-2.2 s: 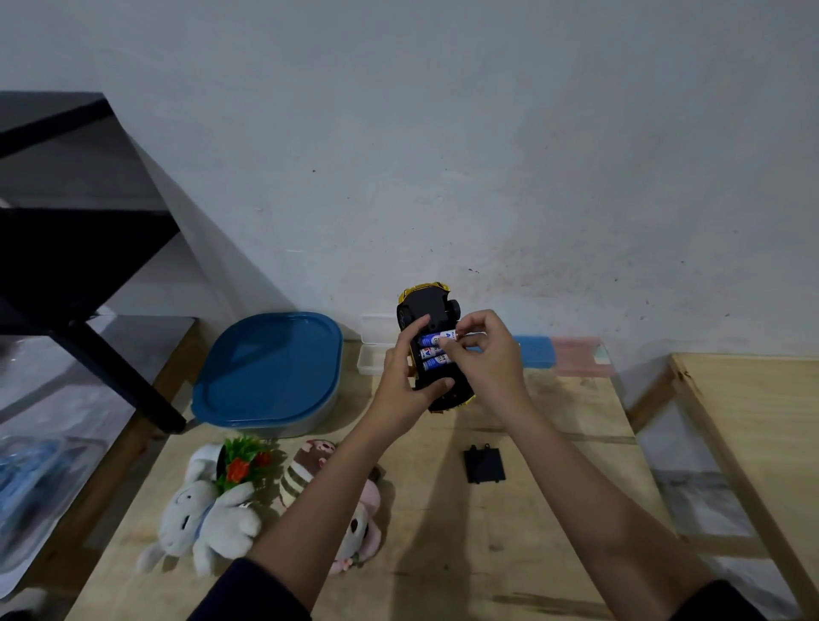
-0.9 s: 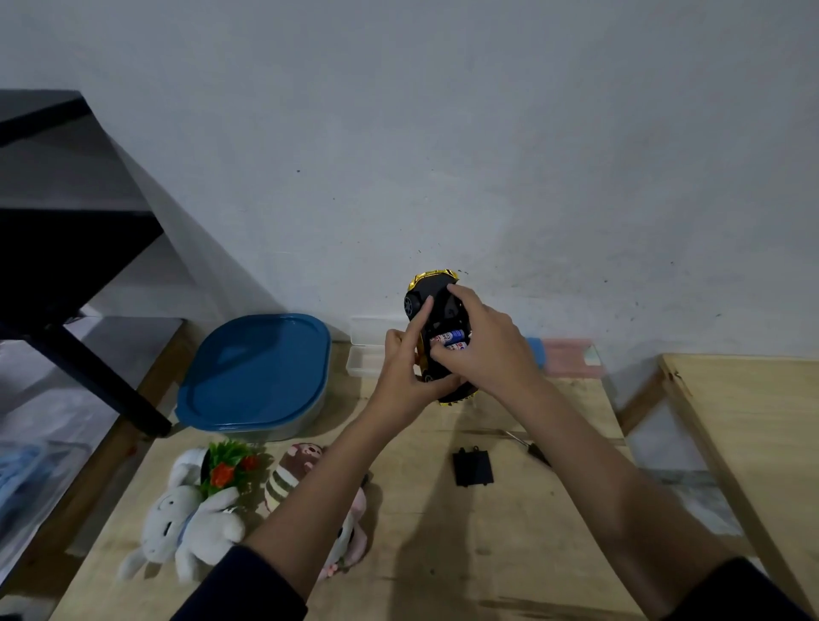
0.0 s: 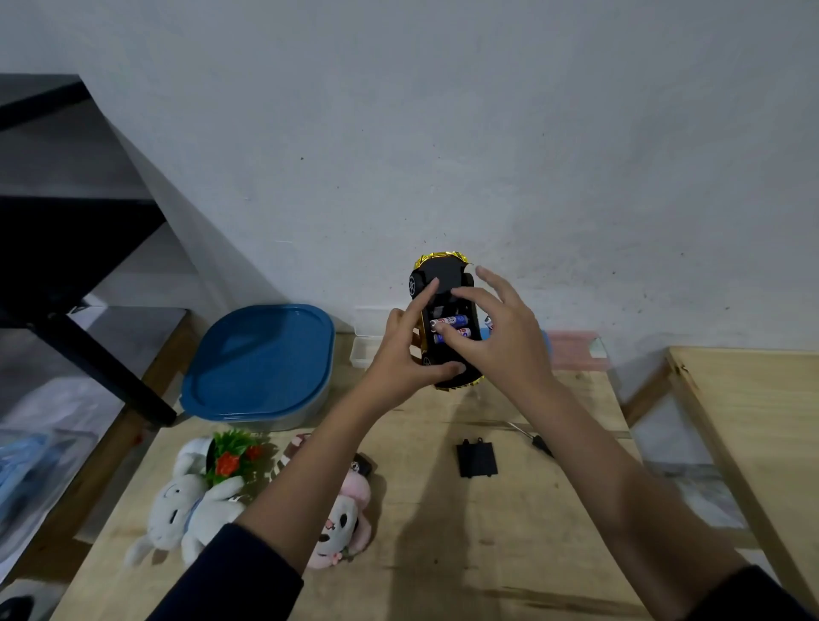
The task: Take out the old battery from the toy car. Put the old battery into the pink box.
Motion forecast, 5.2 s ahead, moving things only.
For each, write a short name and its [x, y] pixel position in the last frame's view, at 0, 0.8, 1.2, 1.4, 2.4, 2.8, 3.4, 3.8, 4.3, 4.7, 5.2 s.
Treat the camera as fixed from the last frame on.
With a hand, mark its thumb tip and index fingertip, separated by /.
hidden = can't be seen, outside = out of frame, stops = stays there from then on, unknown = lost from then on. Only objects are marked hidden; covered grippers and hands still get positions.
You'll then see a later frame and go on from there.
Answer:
gold toy car: [445, 319] [441, 317] [434, 314] [432, 307] [447, 291] [457, 293] [448, 316] [415, 395] [408, 399] [434, 400] [431, 404]
bunch of blue patterned batteries: [450, 323] [491, 308] [504, 319] [499, 308] [518, 308] [518, 307] [523, 303] [503, 365] [506, 393] [526, 403] [542, 408]
blue patterned battery: [454, 334] [446, 330] [441, 325] [442, 318] [459, 306] [466, 307] hidden hidden hidden hidden hidden
left hand: [461, 361]/[435, 276] [456, 357]/[425, 271] [453, 349]/[417, 267] [457, 343]/[416, 260] [470, 336]/[427, 251] [472, 333]/[435, 248] [464, 347]/[431, 268] [430, 415]/[411, 358] [423, 435]/[402, 375] [446, 411]/[419, 376] [443, 410]/[420, 379]
right hand: [441, 323]/[449, 289] [490, 283]/[474, 276] [496, 285]/[491, 289] [477, 295]/[462, 303] [488, 294]/[482, 298] [475, 303]/[476, 291] [498, 284]/[497, 287] [479, 356]/[482, 360] [483, 384]/[487, 391] [503, 391]/[505, 400] [520, 396]/[523, 405]

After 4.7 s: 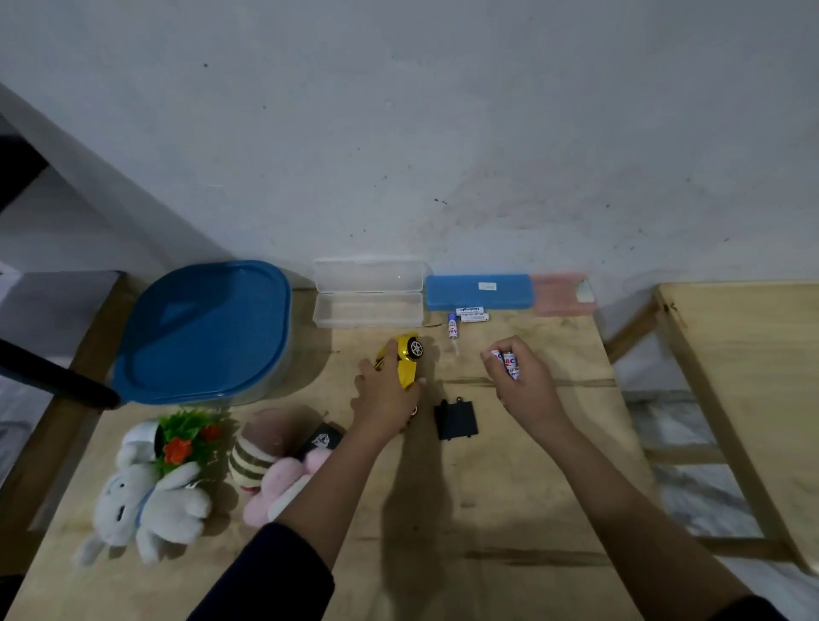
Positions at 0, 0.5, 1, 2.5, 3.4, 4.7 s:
gold toy car: [403, 371] [399, 375] [404, 370] [431, 319] stops
bunch of blue patterned batteries: [508, 364] [526, 368] [510, 330] [581, 320] [574, 302] [562, 293]
pink plastic box: [563, 293] [563, 293] [563, 293] [568, 287] [572, 273] [573, 293]
left hand: [421, 374]/[390, 336] [419, 372]/[393, 339] [418, 359]/[378, 327] [556, 307]/[557, 274] [557, 269]/[563, 262] [560, 313]/[562, 295]
right hand: [483, 352]/[485, 361] [501, 356]/[505, 366] [490, 323]/[495, 327] [563, 304]/[564, 316] [555, 292]/[566, 293] [585, 304]/[589, 295]

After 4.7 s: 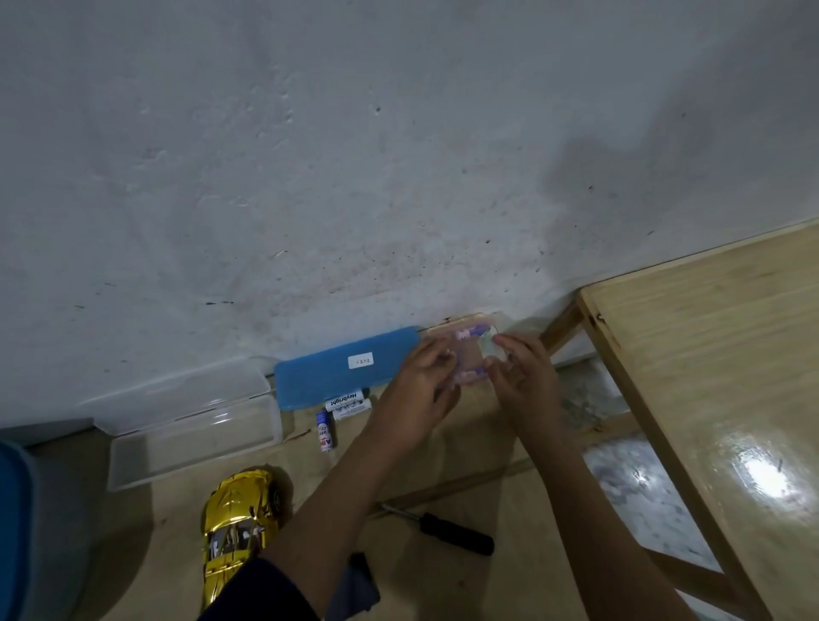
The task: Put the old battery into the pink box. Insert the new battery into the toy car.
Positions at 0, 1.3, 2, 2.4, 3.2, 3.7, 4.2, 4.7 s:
gold toy car: [239, 538] [218, 596] [161, 610] outside [109, 611] outside outside [96, 593]
blue and white battery: [325, 430] [325, 430] [281, 467] [214, 448] [264, 410] [220, 401] [190, 427] [211, 421]
left hand: [459, 381]/[460, 349] [251, 533]/[248, 495] [258, 561]/[177, 500] [161, 573]/[125, 433] [192, 519]/[163, 376] [253, 557]/[83, 407] [250, 577]/[82, 388] [264, 565]/[102, 389]
right hand: [489, 358]/[494, 340] [322, 433]/[328, 438] [286, 484]/[284, 481] [223, 465]/[216, 475] [276, 429]/[261, 408] [231, 407]/[213, 374] [209, 435]/[216, 420] [241, 423]/[239, 399]

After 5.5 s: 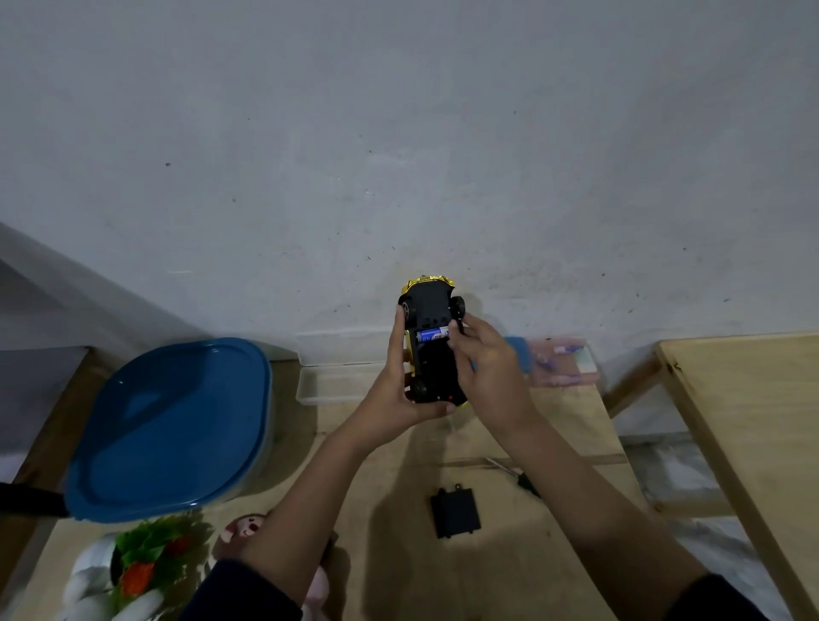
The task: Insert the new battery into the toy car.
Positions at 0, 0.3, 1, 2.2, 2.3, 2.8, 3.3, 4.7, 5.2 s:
gold toy car: [433, 341] [413, 362] [387, 363] [424, 351] [426, 353] [430, 358] [425, 351] [434, 354] [423, 356]
blue and white battery: [433, 334] [414, 355] [383, 355] [419, 343] [422, 345] [428, 349] [419, 342] [430, 346] [423, 350]
white battery: hidden hidden [463, 389] [421, 353] [423, 357] [428, 362] [422, 354] [431, 362] [425, 362]
left hand: [454, 406]/[400, 306] [435, 422]/[387, 331] [407, 414]/[353, 336] [446, 415]/[392, 317] [447, 418]/[394, 316] [450, 425]/[405, 320] [445, 417]/[397, 313] [445, 421]/[407, 318] [437, 420]/[396, 321]
right hand: [452, 333]/[445, 321] [427, 349]/[427, 330] [475, 400]/[463, 384] [426, 360]/[422, 348] [429, 363]/[424, 352] [436, 371]/[428, 359] [434, 357]/[424, 347] [432, 358]/[427, 354] [435, 356]/[432, 349]

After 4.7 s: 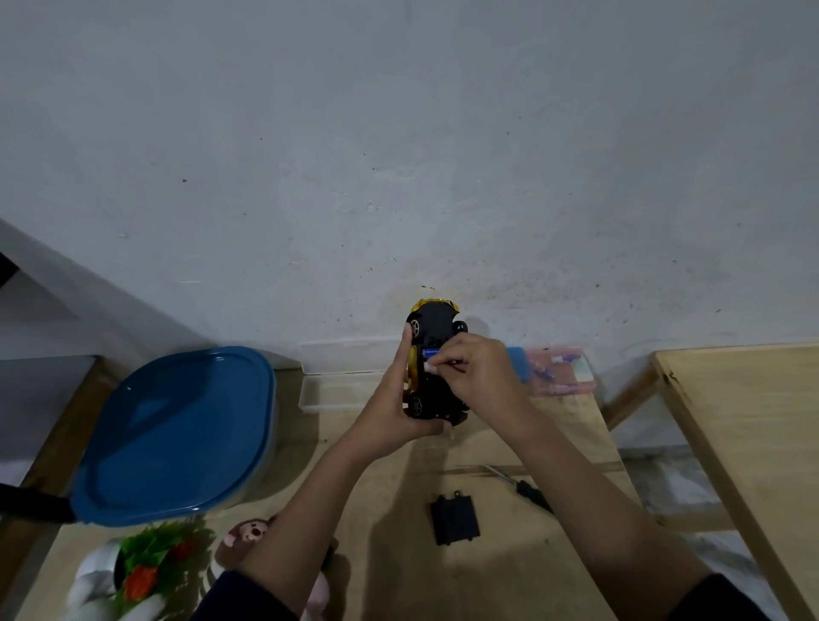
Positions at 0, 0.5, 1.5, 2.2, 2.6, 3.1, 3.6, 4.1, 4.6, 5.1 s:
gold toy car: [435, 360] [425, 362] [397, 378] [417, 335] [419, 317] [413, 305] [402, 310] [406, 332] [407, 347] [415, 372]
blue and white battery: [431, 352] [425, 356] [396, 372] [417, 329] [419, 308] [416, 294] [406, 298] [405, 317] [400, 330] [409, 355]
white battery: [433, 368] [426, 368] [399, 383] [418, 342] [422, 323] [422, 313] [409, 318] [408, 342] [414, 351] [421, 376]
white battery: hidden hidden [464, 404] [435, 350] [441, 331] [427, 325] [412, 330] [409, 361] [415, 367] [422, 387]
left hand: [446, 425]/[410, 325] [439, 424]/[399, 328] [413, 431]/[367, 350] [438, 396]/[380, 303] [444, 385]/[377, 276] [448, 388]/[364, 258] [435, 403]/[344, 249] [425, 435]/[348, 263] [388, 342]/[360, 271] [397, 362]/[374, 298]
right hand: [433, 363]/[429, 360] [436, 362]/[434, 355] [471, 416]/[470, 404] [429, 352]/[432, 340] [448, 329]/[464, 307] [452, 325]/[453, 318] [439, 328]/[436, 330] [437, 352]/[427, 318] [440, 360]/[431, 312] [442, 376]/[432, 340]

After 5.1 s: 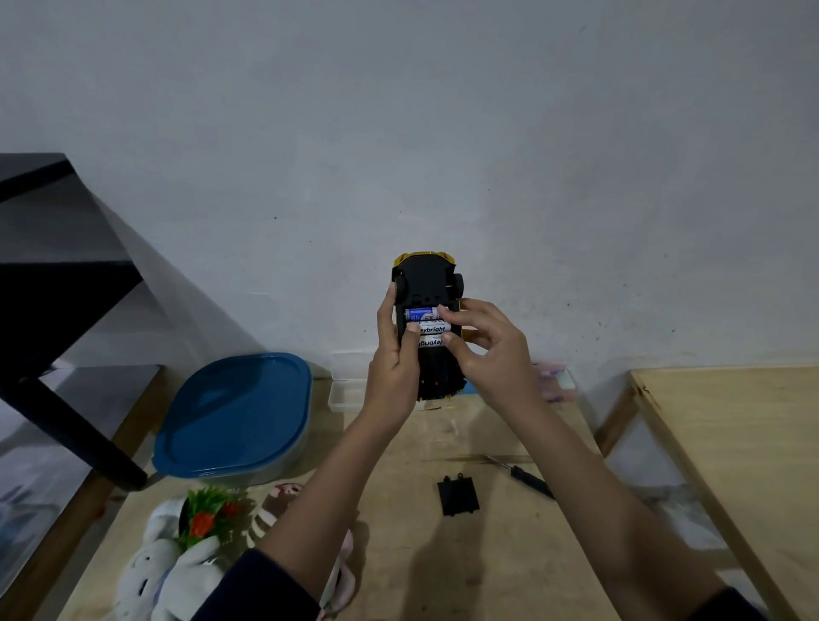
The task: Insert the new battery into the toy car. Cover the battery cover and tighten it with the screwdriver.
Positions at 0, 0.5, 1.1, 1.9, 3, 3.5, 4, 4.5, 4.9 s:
gold toy car: [427, 325] [422, 368] [384, 450] [385, 440] [430, 381] [431, 354] [446, 362] [450, 385] [438, 393]
blue and white battery: [424, 314] [417, 357] [383, 438] [384, 427] hidden hidden hidden hidden hidden
white battery: [431, 328] [426, 369] [384, 450] [386, 439] hidden hidden hidden hidden hidden
white battery: [431, 341] [426, 382] [386, 461] [388, 452] hidden hidden hidden hidden hidden
black battery cover: [458, 495] [458, 495] [458, 495] [460, 449] [432, 381] [431, 357] [444, 366] [450, 388] [438, 397]
left hand: [416, 317]/[402, 278] [413, 364]/[397, 326] [391, 480]/[354, 414] [396, 484]/[357, 405] [437, 425]/[401, 338] [429, 356]/[402, 311] [444, 363]/[429, 322] [448, 386]/[433, 349] [436, 395]/[421, 357]
right hand: [445, 331]/[438, 306] [435, 373]/[430, 348] [463, 475]/[459, 460] [476, 449]/[477, 443] [453, 368]/[451, 363] [445, 351]/[447, 331] [459, 369]/[455, 351] [524, 445]/[520, 440] [527, 474]/[528, 470]

